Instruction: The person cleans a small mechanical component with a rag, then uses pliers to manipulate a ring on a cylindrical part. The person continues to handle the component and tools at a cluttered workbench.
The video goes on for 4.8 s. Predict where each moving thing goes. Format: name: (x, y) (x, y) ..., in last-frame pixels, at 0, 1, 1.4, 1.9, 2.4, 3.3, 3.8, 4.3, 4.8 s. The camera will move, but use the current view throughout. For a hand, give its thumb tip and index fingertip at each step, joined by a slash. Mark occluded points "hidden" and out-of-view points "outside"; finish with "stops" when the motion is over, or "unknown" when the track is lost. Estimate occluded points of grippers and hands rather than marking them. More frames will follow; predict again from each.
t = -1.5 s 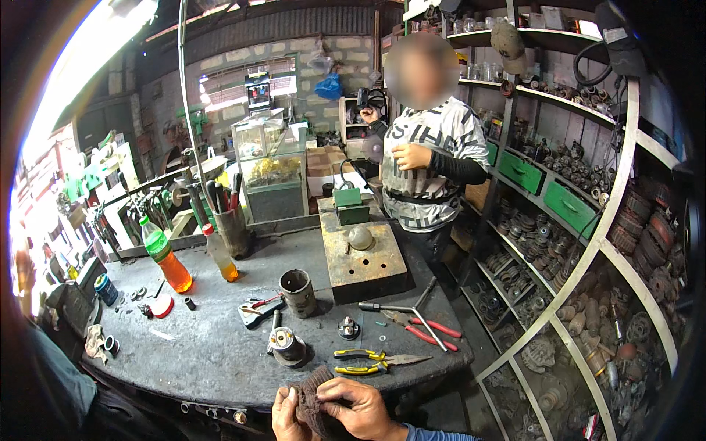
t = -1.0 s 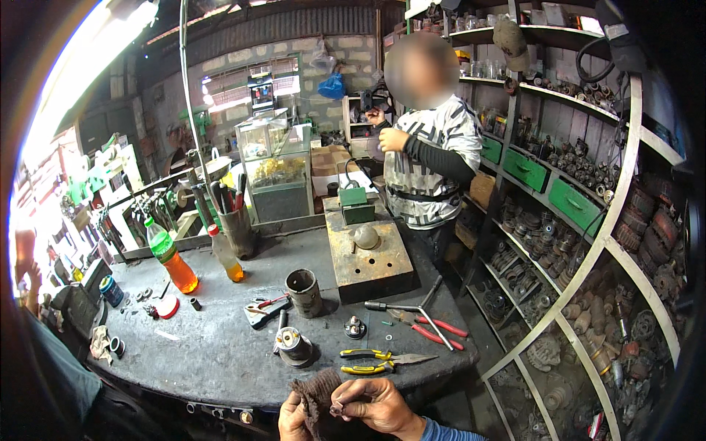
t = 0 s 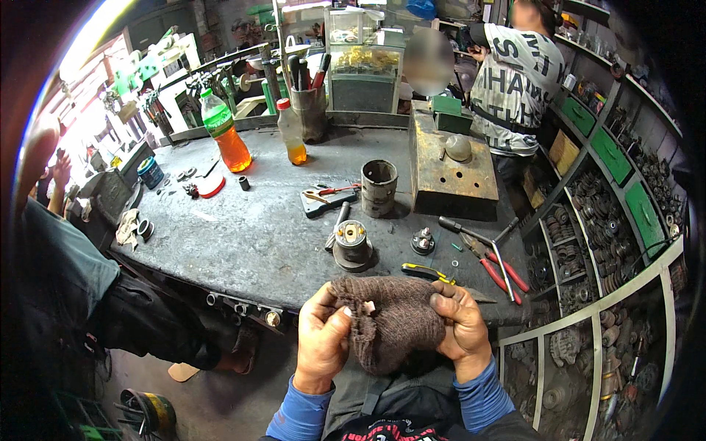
brown knitted rag: (392, 322) (374, 314) (373, 319) (372, 307) (392, 315) (383, 308) (388, 308) (380, 304) (368, 308)
small pin with copper contact plate: (368, 308) hidden hidden hidden hidden hidden hidden hidden (389, 313)
left hand: (353, 308)/(361, 286) (381, 322)/(380, 313) (378, 324)/(375, 321) (367, 306)/(373, 297) (381, 304)/(381, 281) (389, 319)/(386, 309) (387, 313)/(382, 299) (387, 318)/(379, 298) (375, 309)/(366, 278)
right hand: (433, 305)/(420, 289) (388, 299)/(384, 292) (387, 305)/(386, 299) (384, 309)/(383, 292) (403, 297)/(397, 284) (401, 310)/(401, 303) (409, 311)/(403, 292) (401, 304)/(398, 296) (395, 311)/(390, 292)

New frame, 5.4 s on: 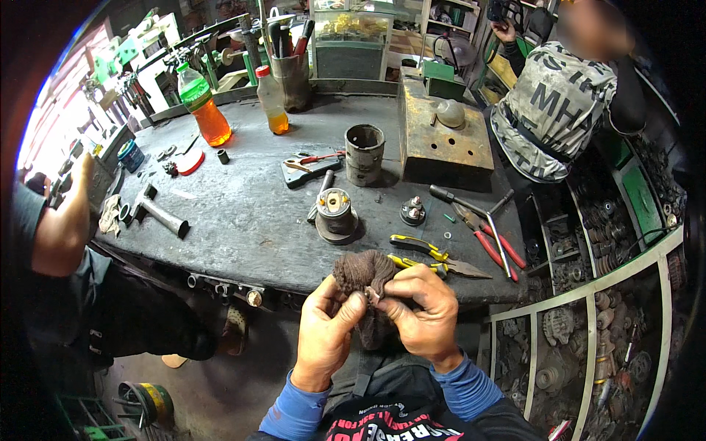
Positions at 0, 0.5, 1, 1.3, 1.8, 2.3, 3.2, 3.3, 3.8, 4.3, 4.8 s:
brown knitted rag: (366, 287) (359, 302) (368, 300) (368, 292) (366, 296) (371, 296) (370, 314) (353, 308) (348, 296) (360, 288) (359, 289)
small pin with copper contact plate: (373, 294) (369, 313) (373, 303) (376, 296) hidden hidden hidden hidden (364, 287) (368, 275) (372, 262)
left hand: (365, 294)/(364, 265) (366, 307)/(363, 277) (371, 303)/(365, 276) (375, 301)/(370, 274) (366, 300)/(362, 278) (350, 306)/(364, 296) (352, 306)/(358, 289) (350, 303)/(350, 280) (341, 300)/(342, 265) (349, 294)/(349, 283) (349, 296)/(352, 292)
right hand: (375, 303)/(384, 288) (370, 316)/(376, 294) (377, 319)/(383, 298) (380, 303)/(380, 289) (376, 316)/(386, 304) (390, 302)/(384, 294) (390, 299)/(388, 286) (372, 304)/(372, 290) (385, 280)/(377, 268) (375, 293)/(375, 283) (367, 310)/(370, 298)

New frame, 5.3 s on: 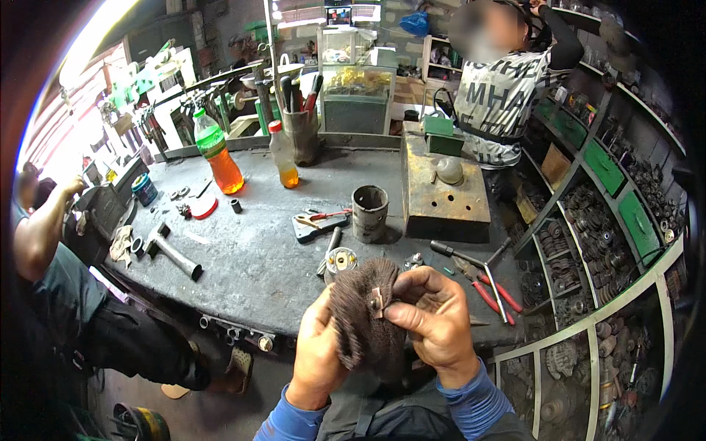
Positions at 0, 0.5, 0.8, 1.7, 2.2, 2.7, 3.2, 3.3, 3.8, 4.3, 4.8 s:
brown knitted rag: (362, 314) (372, 335) (356, 331) (348, 336) (212, 252) (250, 282) stops
small pin with copper contact plate: (378, 302) (365, 320) (371, 330) (378, 357) (372, 327) (371, 303) (424, 336) (436, 335) (418, 333) (396, 321) (398, 287)
cylindrical solenoid coil: (342, 265) (342, 265) (342, 265) (342, 265) (342, 265) (342, 265) (322, 266) (315, 266) (330, 282) stops
left hand: (355, 308)/(361, 276) (356, 335)/(370, 314) (361, 337)/(364, 304) (335, 333)/(333, 313) (212, 252)/(202, 233) (321, 285)/(302, 249) (336, 273)/(299, 233) (329, 271)/(290, 233) (344, 294)/(310, 251) (398, 327)/(391, 307) (392, 267)/(393, 250)
right hand: (386, 309)/(390, 287) (398, 313)/(403, 297) (384, 347)/(388, 328) (390, 366)/(394, 350) (382, 329)/(383, 319) (379, 307)/(377, 297) (436, 335)/(428, 328) (449, 330)/(439, 324) (433, 330)/(420, 327) (413, 326)/(406, 315) (411, 279)/(421, 254)

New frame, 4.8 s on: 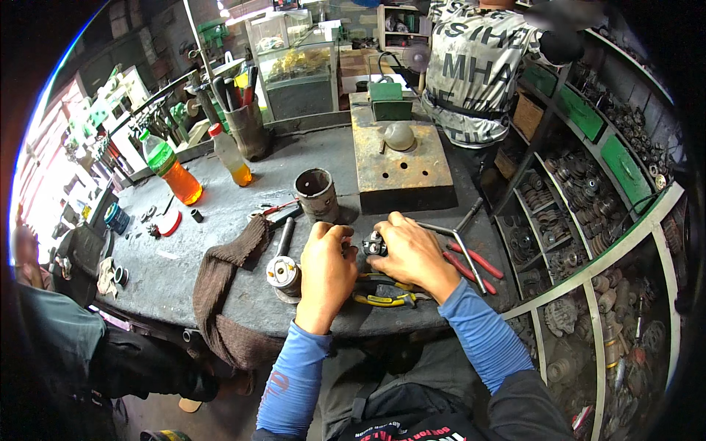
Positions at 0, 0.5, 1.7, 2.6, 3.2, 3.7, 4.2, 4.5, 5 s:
small pin with copper contact plate: (357, 274) (358, 242) stops
cylindrical solenoid coil: (285, 277) (285, 277) (309, 281) (334, 290) (334, 293) (335, 291) (336, 290) (327, 292) (327, 287)
yellow-handled long-nose pliers: (397, 293) (397, 293) (387, 290) (340, 214) (288, 212) (278, 214) (270, 215) (307, 220) (293, 231)
left hand: (350, 251)/(348, 233) (353, 251)/(354, 225) (334, 288)/(300, 262) (362, 296)/(327, 265) (358, 294)/(326, 269) (359, 293)/(328, 266) (359, 293)/(327, 265) (352, 296)/(324, 272) (348, 293)/(333, 280)
right hand: (375, 259)/(382, 231) (375, 250)/(391, 231) (381, 311)/(382, 281) (350, 143)/(333, 159) (277, 162)/(293, 169) (261, 168)/(291, 174) (259, 173)/(275, 176) (323, 156)/(309, 171) (291, 190)/(301, 191)

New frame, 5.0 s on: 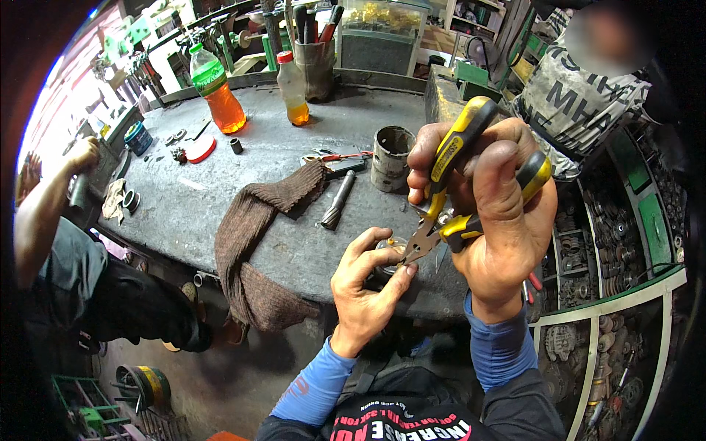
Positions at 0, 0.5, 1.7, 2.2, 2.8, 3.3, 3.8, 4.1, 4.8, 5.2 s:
cylindrical solenoid coil: (388, 258) (387, 256) (379, 256) (382, 255) (406, 301) (408, 307) (410, 312) (402, 304) (368, 302) (356, 262)
yellow-handled long-nose pliers: (455, 198) (449, 196) (449, 296) (447, 278) (457, 284) stops
left hand: (410, 270)/(399, 253) (412, 269)/(401, 252) (406, 267)/(372, 235) (399, 277)/(376, 227) (385, 338)/(384, 226) (362, 319)/(377, 241) (376, 330)/(389, 243) (364, 319)/(381, 245) (374, 314)/(352, 258) (382, 268)/(346, 239)
right hand: (507, 156)/(460, 153) (494, 144)/(453, 147) (422, 326)/(440, 287) (420, 293)/(434, 253) (384, 351)/(440, 274) (399, 360)/(427, 281) (414, 362)/(407, 300) (411, 349)/(398, 297) (410, 313)/(353, 304) (437, 315)/(423, 298)

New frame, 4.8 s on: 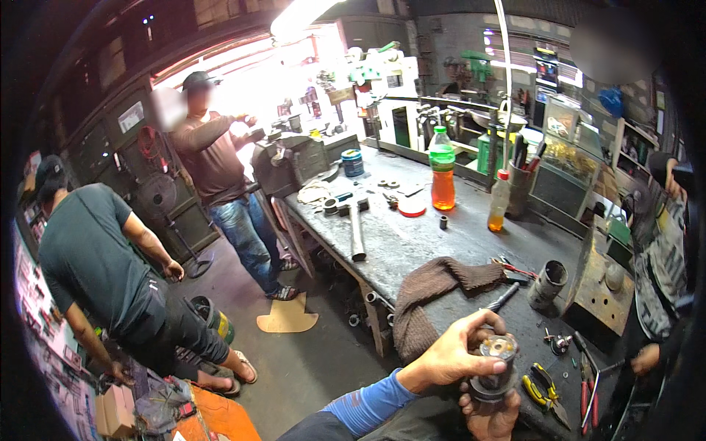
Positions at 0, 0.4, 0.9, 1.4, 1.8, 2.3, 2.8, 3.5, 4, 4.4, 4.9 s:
cylindrical solenoid coil: (494, 366) (497, 340) (502, 343) (506, 352) (506, 352) (506, 352) (506, 352) (504, 352) (507, 347) hidden hidden
splined steel shaft: (502, 299) (502, 299) (502, 299) (502, 299) (504, 295) (520, 281) (542, 316) (533, 318) (533, 321) stops
left hand: (502, 367)/(502, 332) (509, 352)/(498, 323) (509, 359)/(504, 329) (490, 326)/(488, 293) (501, 300)/(492, 288) (511, 293)/(514, 277) (515, 358)/(515, 304) (521, 351)/(521, 325) (519, 347)/(520, 325) (531, 341)/(531, 319) (531, 337)/(527, 334)
right hand: (512, 388)/(475, 370) (524, 401)/(520, 388) (605, 382)/(605, 375) (574, 375)/(575, 369) (554, 369)/(556, 362) (554, 331)/(555, 319) (541, 312)/(545, 304) (529, 320)/(537, 309) (528, 326)/(538, 314) (527, 330)/(537, 315) (552, 294)/(570, 272)

